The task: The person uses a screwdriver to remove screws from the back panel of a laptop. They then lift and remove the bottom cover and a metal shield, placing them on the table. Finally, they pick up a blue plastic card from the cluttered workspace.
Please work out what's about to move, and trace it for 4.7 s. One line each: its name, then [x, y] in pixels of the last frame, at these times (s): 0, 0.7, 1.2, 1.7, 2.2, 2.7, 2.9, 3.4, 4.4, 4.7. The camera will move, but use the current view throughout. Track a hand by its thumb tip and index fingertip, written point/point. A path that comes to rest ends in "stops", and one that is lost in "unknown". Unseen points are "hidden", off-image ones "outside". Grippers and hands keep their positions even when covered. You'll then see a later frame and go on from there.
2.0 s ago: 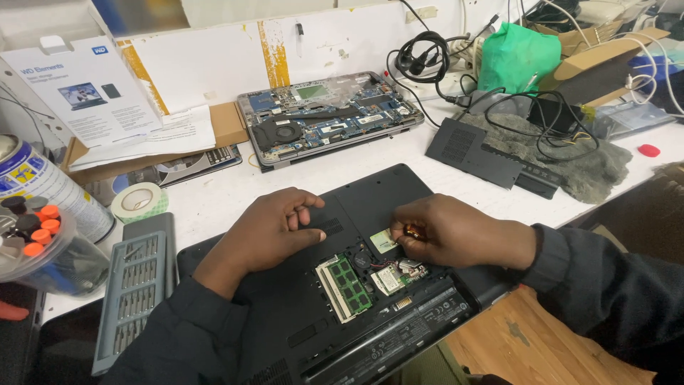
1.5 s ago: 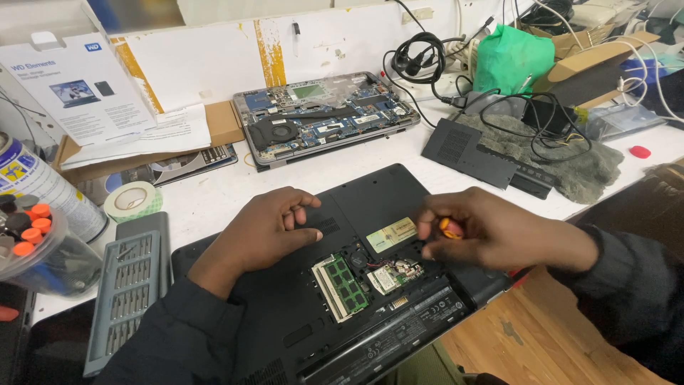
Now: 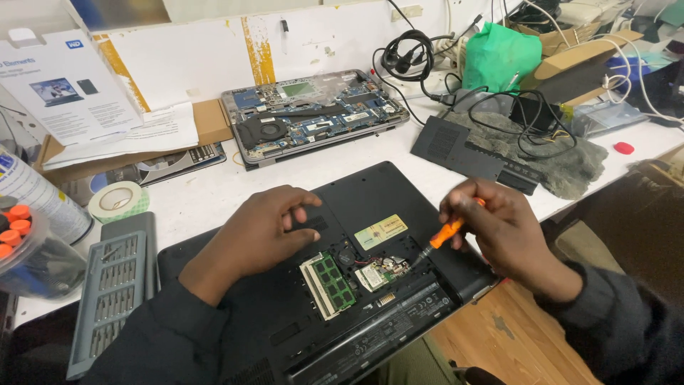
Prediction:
red and orange screwdriver: [447, 231] [459, 259] [469, 257] [469, 250] [466, 251] [441, 235] [442, 231] [450, 241] [447, 238] [448, 235]
left hand: [310, 237]/[314, 204] [395, 271]/[394, 273] [398, 254]/[387, 277] [406, 248]/[403, 263] [401, 289]/[401, 268] [375, 245]/[381, 260] [377, 250]/[384, 261] [383, 268]/[388, 274] [398, 256]/[387, 270] [393, 249]/[386, 263]
right hand: [453, 195]/[445, 208] [453, 262]/[451, 249] [465, 252]/[461, 247] [468, 239]/[466, 241] [460, 241]/[460, 240] [430, 234]/[429, 230] [435, 229]/[433, 227] [441, 232]/[441, 229] [437, 229]/[435, 226] [441, 226]/[440, 223]

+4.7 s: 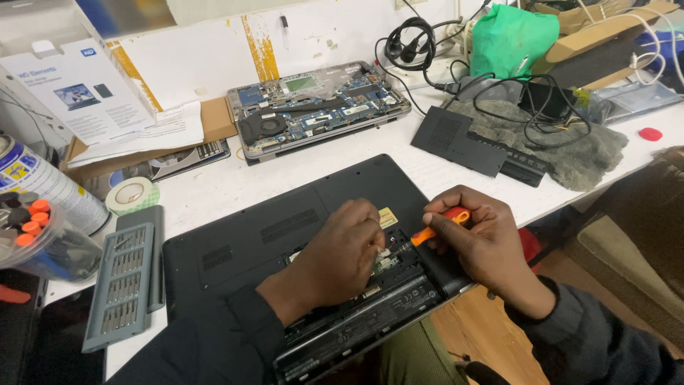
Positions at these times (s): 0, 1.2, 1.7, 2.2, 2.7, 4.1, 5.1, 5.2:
red and orange screwdriver: [436, 227] [393, 181] [337, 176] [331, 183] [323, 184] [318, 179] stops
black laptop: [310, 267] [326, 276] [317, 266] [318, 259] stops
rectangular black drive bay cover: [249, 238] [276, 230] [277, 218] [264, 220] stops
left hand: [381, 240]/[375, 254] [277, 230]/[259, 201] [295, 219]/[295, 187] [296, 226]/[299, 192] stops
right hand: [428, 218]/[429, 215] [388, 180]/[383, 148] [328, 188]/[319, 149] [323, 193]/[316, 160] [333, 195]/[301, 185] [322, 188]/[315, 169] [328, 180]/[321, 159] [330, 182]/[318, 161]

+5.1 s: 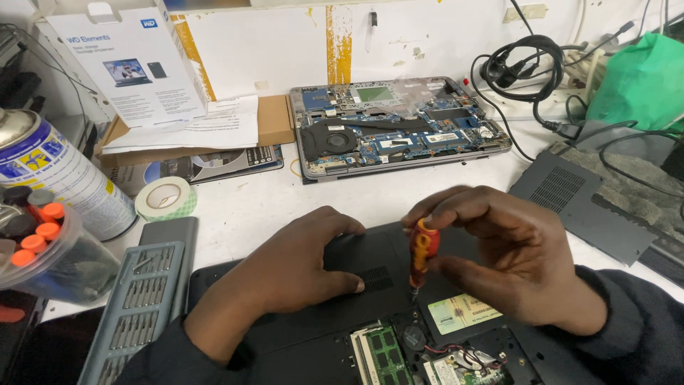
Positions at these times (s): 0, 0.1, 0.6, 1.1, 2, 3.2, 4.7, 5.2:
red and orange screwdriver: [422, 253] [423, 255] [421, 252] [427, 262] [423, 257] [434, 281] [183, 341] [194, 328]
left hand: [361, 287]/[363, 236] [360, 286]/[363, 237] [360, 287]/[362, 237] [359, 287]/[363, 238] [366, 330]/[362, 241] [298, 255]/[297, 223] [214, 358]/[245, 271] [232, 370]/[242, 281]
right hand: [440, 260]/[435, 227] [442, 264]/[429, 229] [427, 261]/[426, 222] [431, 286]/[424, 251] [448, 263]/[421, 231] [432, 283]/[411, 276] [171, 356]/[142, 341] [183, 359]/[158, 315]

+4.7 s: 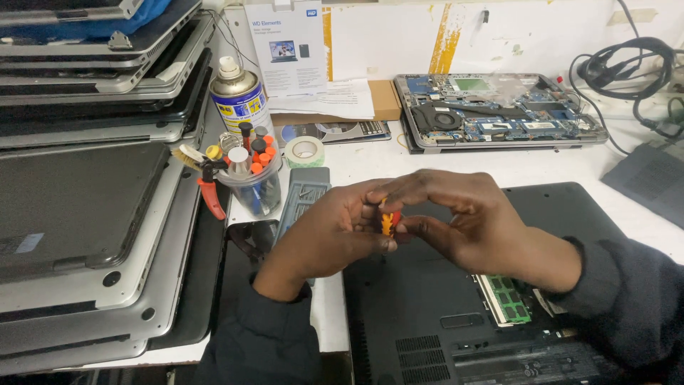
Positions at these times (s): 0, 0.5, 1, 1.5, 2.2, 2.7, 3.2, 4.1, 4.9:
red and orange screwdriver: [389, 225] [396, 218] [400, 220] [395, 222] [396, 221] [397, 226] [412, 231] [401, 221] [405, 237]
left hand: [397, 245]/[417, 192] [411, 253]/[412, 199] [399, 233]/[405, 174] [400, 250]/[403, 172] [395, 234]/[405, 171] [401, 242]/[415, 187] [400, 258]/[410, 185] [402, 243]/[420, 186] [385, 277]/[405, 204]
right hand: [401, 222]/[385, 210] [403, 228]/[394, 196] [402, 232]/[385, 198] [407, 225]/[391, 203] [407, 223]/[395, 204] [417, 224]/[384, 212] [419, 225]/[387, 211] [422, 220]/[378, 216] [416, 236]/[393, 239]

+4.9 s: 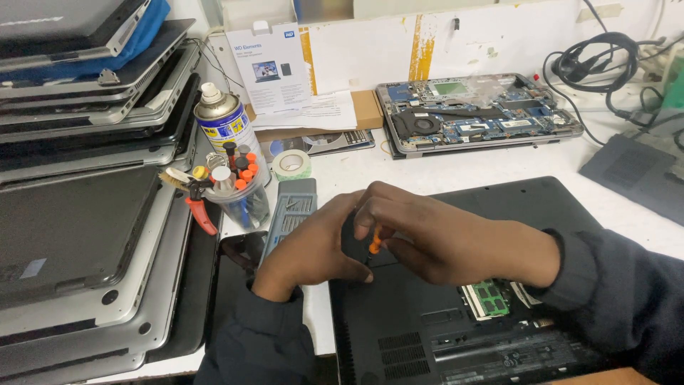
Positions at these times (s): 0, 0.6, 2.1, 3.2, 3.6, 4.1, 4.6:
red and orange screwdriver: [377, 240] [482, 179] hidden [558, 188] outside outside outside
rectangular black drive bay cover: [387, 246] [387, 246] [464, 229] [489, 202] outside outside outside
left hand: [369, 279]/[384, 208] [373, 262]/[377, 209] [422, 252]/[415, 206] [380, 204]/[389, 191] [368, 218]/[355, 187] [393, 235]/[370, 196] [385, 243]/[365, 210]
right hand: [389, 238]/[365, 242] [473, 181]/[466, 165] [485, 244]/[474, 221] [521, 184]/[514, 172] [678, 162]/outside outside outside

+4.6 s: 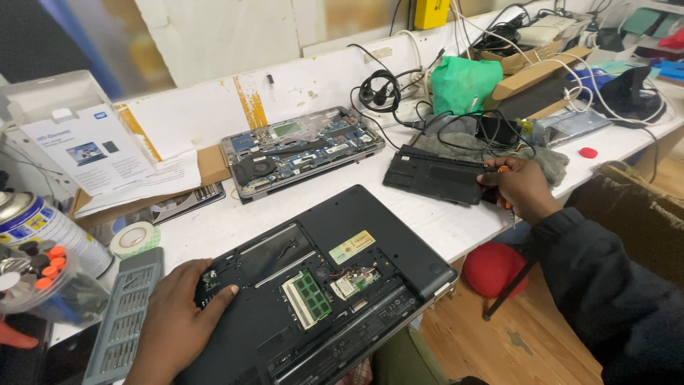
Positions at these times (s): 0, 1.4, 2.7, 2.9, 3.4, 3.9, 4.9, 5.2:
red and orange screwdriver: [504, 173] [509, 179] [501, 161] [500, 158] [495, 169] [458, 187] [478, 165] [482, 201]
rectangular black drive bay cover: [440, 176] [418, 221] [418, 221] [418, 221] [418, 221] [421, 208] [436, 202] [436, 202]
L-shaped black vented cover: hidden [421, 172] [430, 165] [422, 171] [422, 171] [422, 171] [434, 159] [427, 196]
long black laptop battery: hidden [466, 182] [458, 158] [452, 148] [453, 158] stops
right hand: [480, 178]/[484, 167] [477, 187]/[486, 182] [478, 176]/[493, 172] [475, 168]/[500, 173] [474, 180]/[484, 176] [444, 197]/[453, 199] [459, 179]/[473, 177] [463, 220]/[472, 209]

